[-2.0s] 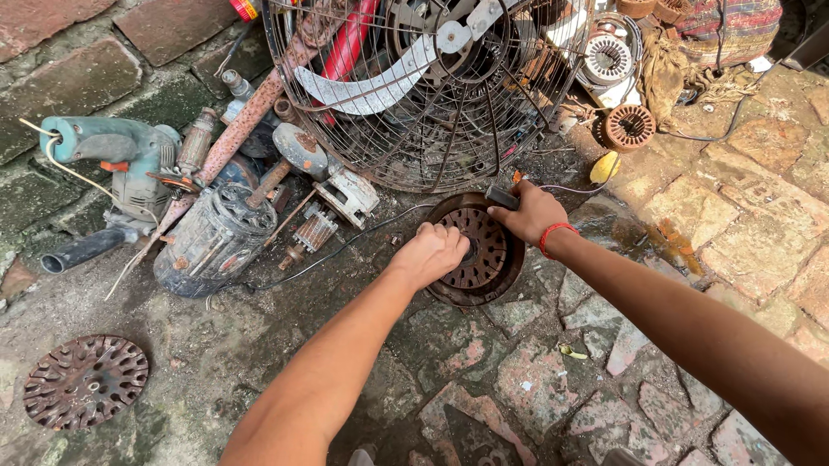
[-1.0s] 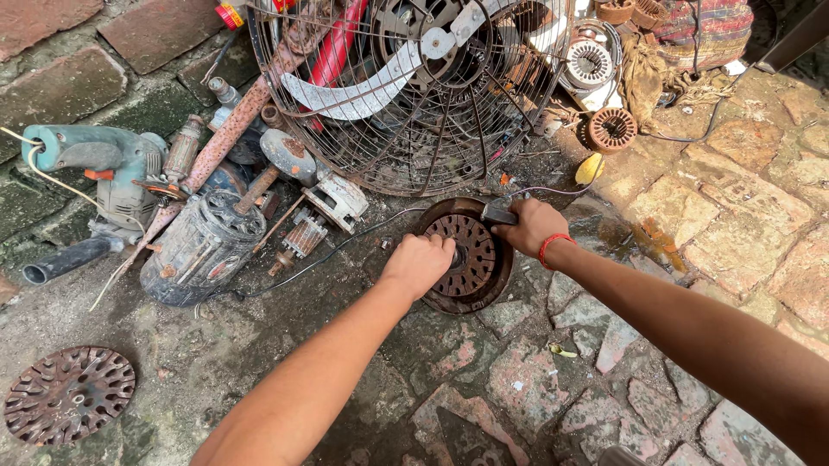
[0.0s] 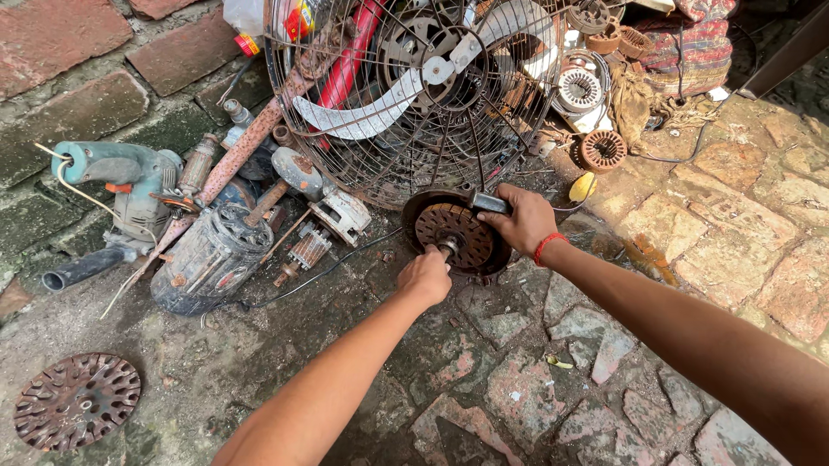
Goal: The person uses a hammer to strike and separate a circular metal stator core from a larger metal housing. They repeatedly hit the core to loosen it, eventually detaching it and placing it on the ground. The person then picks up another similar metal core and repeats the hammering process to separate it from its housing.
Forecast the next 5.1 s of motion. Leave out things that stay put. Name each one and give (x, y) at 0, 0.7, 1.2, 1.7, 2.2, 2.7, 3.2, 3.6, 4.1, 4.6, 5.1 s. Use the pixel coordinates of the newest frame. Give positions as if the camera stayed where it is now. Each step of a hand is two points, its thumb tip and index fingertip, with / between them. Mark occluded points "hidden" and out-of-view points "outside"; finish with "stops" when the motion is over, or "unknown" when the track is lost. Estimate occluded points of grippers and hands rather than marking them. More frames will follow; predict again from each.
small dark metal hammer: (490, 203) (485, 203) (480, 200) (485, 201) (486, 206) (487, 182) (504, 213) (490, 224) (506, 208) (489, 216) (483, 220)
left hand: (443, 274)/(432, 259) (442, 216)/(436, 200) (458, 236)/(441, 228) (455, 236)/(434, 232) (451, 241)/(448, 231) (452, 245)/(450, 232) (452, 242)/(448, 234) (450, 238)/(447, 230) (451, 228)/(443, 222) (452, 225)/(442, 227) (451, 224)/(436, 227)
right hand: (478, 218)/(496, 209) (476, 220)/(493, 212) (484, 214)/(486, 208) (479, 221)/(487, 207) (483, 233)/(491, 215) (493, 251)/(492, 185) (493, 248)/(505, 205) (488, 227)/(494, 219) (507, 219)/(514, 208) (496, 226)/(500, 216) (490, 232)/(494, 221)

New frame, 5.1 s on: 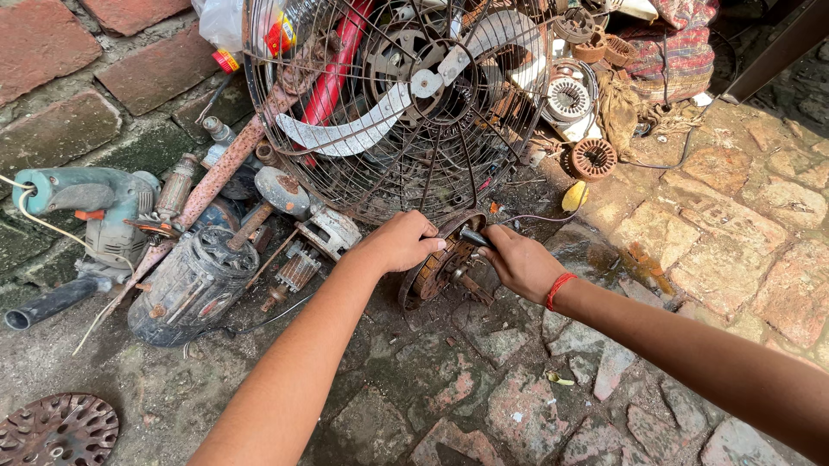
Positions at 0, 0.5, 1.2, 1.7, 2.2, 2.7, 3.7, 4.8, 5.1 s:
rusty round motor housing with stator core and shaft: (442, 261) (442, 259) (442, 258) (440, 258) (466, 256) (464, 255) (452, 285) (436, 282) (436, 283)
small dark metal hammer: (475, 238) (475, 237) (472, 236) (488, 222) (473, 213) (478, 213) (506, 249) (473, 225) (469, 234)
left hand: (444, 244)/(429, 247) (444, 238)/(430, 244) (443, 234)/(424, 244) (438, 236)/(428, 239) (457, 233)/(422, 193) (459, 281)/(395, 229) (440, 277)/(435, 268) (433, 270)/(420, 266) (433, 270)/(420, 267)
right hand: (483, 251)/(487, 239) (481, 253)/(492, 246) (480, 252)/(491, 244) (485, 236)/(498, 223) (468, 239)/(482, 225) (470, 238)/(489, 225) (495, 262)/(510, 262) (480, 242)/(477, 226) (482, 245)/(478, 231)

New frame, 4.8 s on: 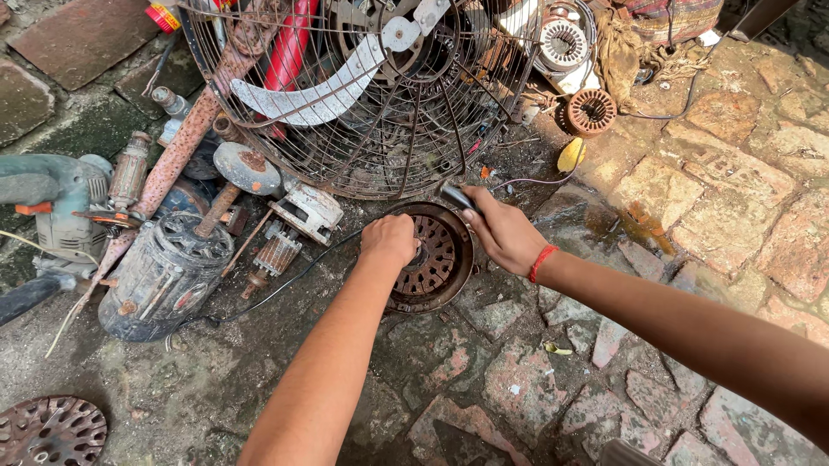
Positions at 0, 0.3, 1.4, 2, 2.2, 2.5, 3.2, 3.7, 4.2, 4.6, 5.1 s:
small dark metal hammer: (457, 197) (454, 206) (450, 242) (455, 238) (460, 242) (445, 209) (451, 245) (446, 226) (446, 227) stops
left hand: (417, 245)/(403, 240) (417, 244)/(403, 241) (416, 243)/(403, 243) (416, 243)/(404, 241) (417, 243)/(405, 239) (417, 242)/(404, 231) (402, 234)/(404, 230) (408, 244)/(407, 229) (418, 241)/(408, 236) (433, 239)/(420, 234) (414, 239)/(406, 237)
right hand: (466, 216)/(462, 197) (468, 218)/(464, 201) (466, 250)/(455, 229) (469, 244)/(463, 230) (476, 251)/(468, 234) (459, 216)/(465, 207) (468, 252)/(464, 235) (469, 250)/(464, 236) (460, 240)/(462, 231) (464, 235)/(466, 230) (454, 237)/(461, 230)

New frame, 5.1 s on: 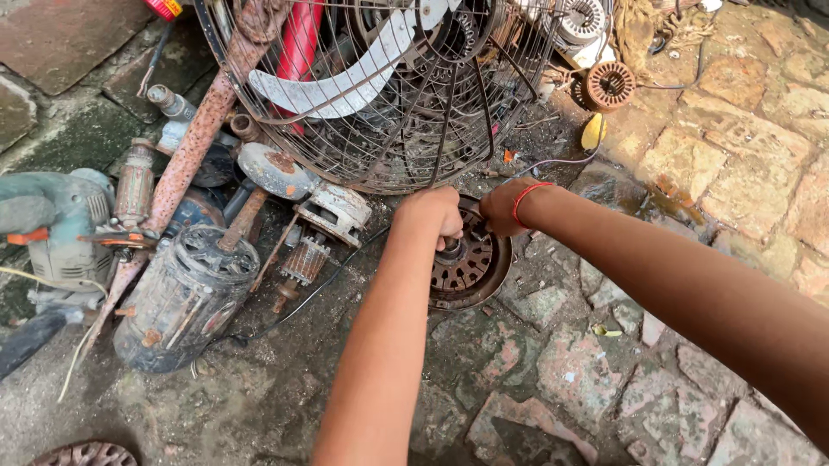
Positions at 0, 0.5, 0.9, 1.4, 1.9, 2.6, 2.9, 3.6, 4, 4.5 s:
small dark metal hammer: (478, 225) (481, 223) (483, 220) (485, 218) (499, 189) (504, 230) (496, 181) (489, 218) (501, 226) (497, 212)
left hand: (456, 236)/(445, 234) (452, 242)/(452, 230) (452, 240)/(453, 227) (457, 234)/(460, 228) (455, 229)/(457, 226) (450, 229)/(451, 214) (447, 235)/(448, 215) (450, 235)/(452, 207) stops
right hand: (493, 230)/(496, 221) (491, 235)/(485, 227) (496, 231)/(488, 224) (510, 231)/(507, 221) (510, 201)/(520, 193) (509, 233)/(519, 225) (507, 197)/(514, 186) (494, 224)/(509, 215) (506, 232)/(513, 223) (506, 223)/(522, 215)

